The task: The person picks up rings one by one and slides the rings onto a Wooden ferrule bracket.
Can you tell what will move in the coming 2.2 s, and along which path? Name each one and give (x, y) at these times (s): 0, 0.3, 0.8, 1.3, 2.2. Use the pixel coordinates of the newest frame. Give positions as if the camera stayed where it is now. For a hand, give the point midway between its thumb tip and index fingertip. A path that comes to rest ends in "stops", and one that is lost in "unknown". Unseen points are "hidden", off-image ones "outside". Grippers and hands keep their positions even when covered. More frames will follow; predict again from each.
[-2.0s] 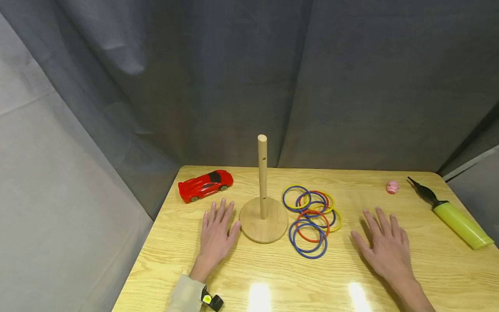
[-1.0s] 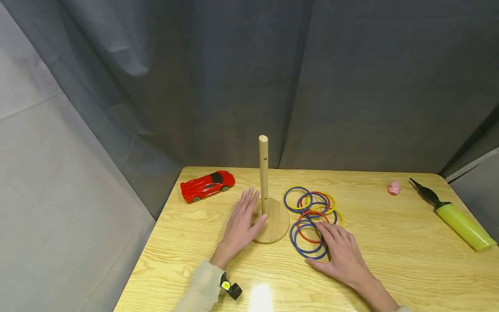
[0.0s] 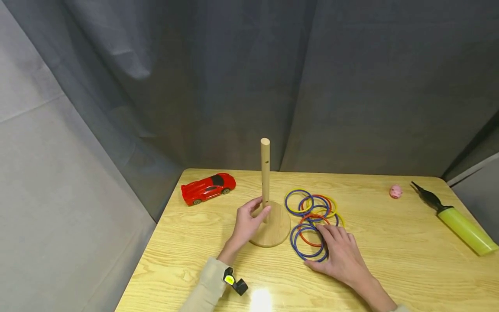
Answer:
blue plastic ring: (313, 244) (312, 244) (314, 241) (318, 231) (314, 165)
right hand: (316, 242) (315, 242) (319, 239) (323, 229) (318, 167)

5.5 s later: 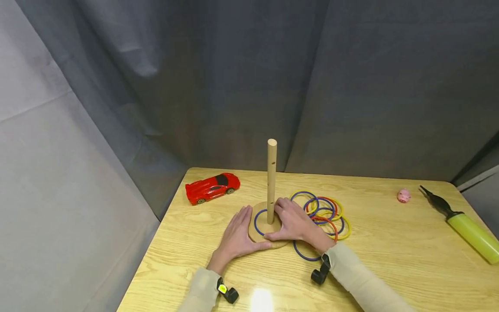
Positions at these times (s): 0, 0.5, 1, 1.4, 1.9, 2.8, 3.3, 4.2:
right hand: (276, 222) (284, 218) (299, 234) (313, 240) (316, 241) (318, 246) (317, 246) (312, 244)

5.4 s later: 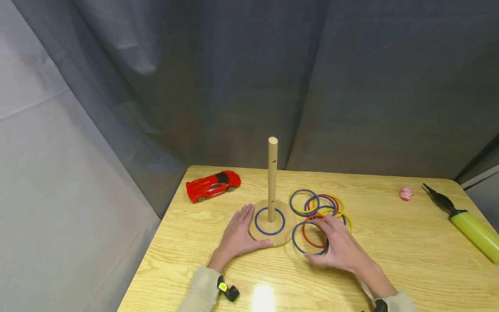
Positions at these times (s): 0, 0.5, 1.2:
blue plastic ring: (310, 238) (314, 213) (312, 161)
right hand: (314, 236) (319, 213) (317, 167)

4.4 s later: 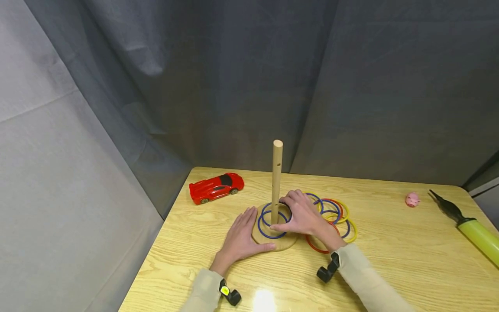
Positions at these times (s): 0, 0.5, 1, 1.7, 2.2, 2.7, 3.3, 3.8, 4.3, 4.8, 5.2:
red plastic ring: (323, 236) (323, 236) (323, 236) (322, 235) (322, 235) (321, 236) (324, 235) (326, 231) (327, 227) (328, 223) (328, 209)
right hand: (282, 212) (283, 211) (299, 220) (325, 231) (327, 232) (325, 234) (327, 233) (330, 229) (330, 226) (330, 222) (330, 209)

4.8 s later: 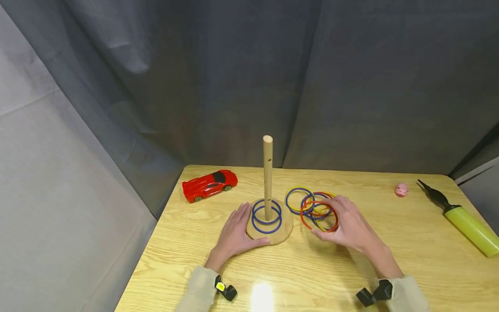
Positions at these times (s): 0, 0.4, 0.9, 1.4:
red plastic ring: (320, 217) (320, 202) (317, 180) (314, 156)
right hand: (322, 216) (321, 203) (322, 181) (318, 159)

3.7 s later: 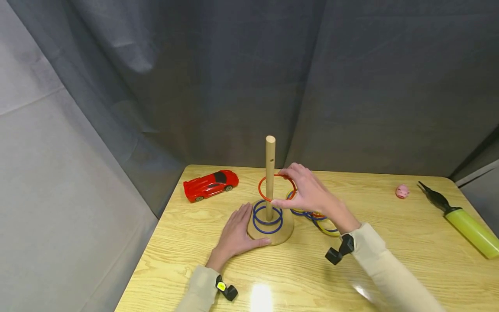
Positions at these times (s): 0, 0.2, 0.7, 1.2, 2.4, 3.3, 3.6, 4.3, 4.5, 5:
red plastic ring: (278, 189) (278, 196) (275, 212) (273, 214) (275, 219) stops
right hand: (282, 189) (282, 196) (280, 210) (279, 214) (302, 199) (308, 200) (307, 200) (308, 202) (310, 200) (312, 195)

